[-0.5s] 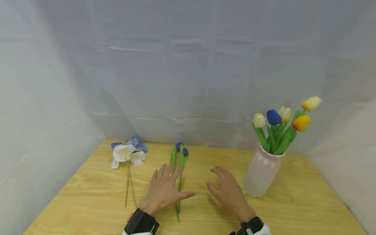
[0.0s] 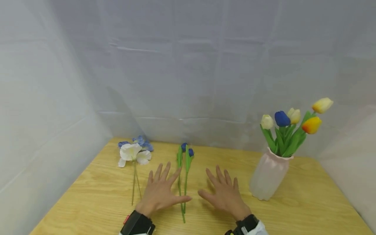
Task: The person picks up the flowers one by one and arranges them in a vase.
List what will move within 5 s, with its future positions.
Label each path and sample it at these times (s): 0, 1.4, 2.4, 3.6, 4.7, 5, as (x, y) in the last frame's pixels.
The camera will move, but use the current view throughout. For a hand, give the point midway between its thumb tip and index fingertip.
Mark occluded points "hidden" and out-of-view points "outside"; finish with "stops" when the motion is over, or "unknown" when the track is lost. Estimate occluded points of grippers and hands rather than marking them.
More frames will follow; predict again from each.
blue tulip with white stamen: (188, 166) (188, 166) (186, 152) (216, 149) (239, 154) (248, 146)

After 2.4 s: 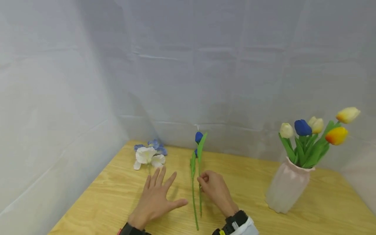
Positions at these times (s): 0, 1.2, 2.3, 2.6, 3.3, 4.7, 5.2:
blue tulip with white stamen: (200, 157) (231, 155) (255, 161) (265, 154) (292, 141) (352, 104) (341, 110)
left hand: (176, 183) (210, 188) (233, 192) (236, 184) unknown
right hand: (194, 177) (222, 178) (246, 185) (254, 180) (277, 169) (316, 136) (308, 142)

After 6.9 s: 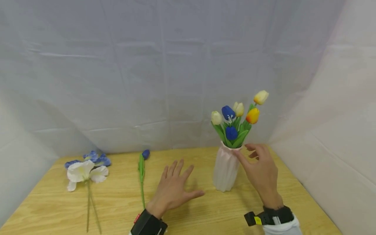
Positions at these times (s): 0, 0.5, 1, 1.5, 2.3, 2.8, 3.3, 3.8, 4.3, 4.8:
blue tulip: (142, 171) (142, 171) (142, 171) (142, 171) (142, 171) (142, 171) (142, 171) (141, 173) (139, 173) (132, 156)
left hand: (193, 176) (186, 178) (172, 183) unknown
right hand: (234, 149) (209, 165) (184, 187) (177, 186) (155, 189) (147, 193) (135, 194) (138, 197) (139, 198) (131, 186)

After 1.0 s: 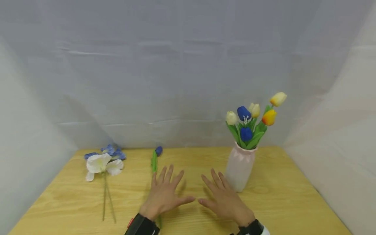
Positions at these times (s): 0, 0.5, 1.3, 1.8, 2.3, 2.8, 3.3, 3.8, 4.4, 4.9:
blue tulip: (154, 165) (154, 165) (154, 165) (154, 165) (154, 165) (154, 169) (153, 168) (147, 152) (174, 145) (193, 144)
right hand: (196, 185) (189, 184) (168, 185) (159, 188) (148, 189) (150, 192) (151, 192) (145, 181) (170, 175) (188, 174)

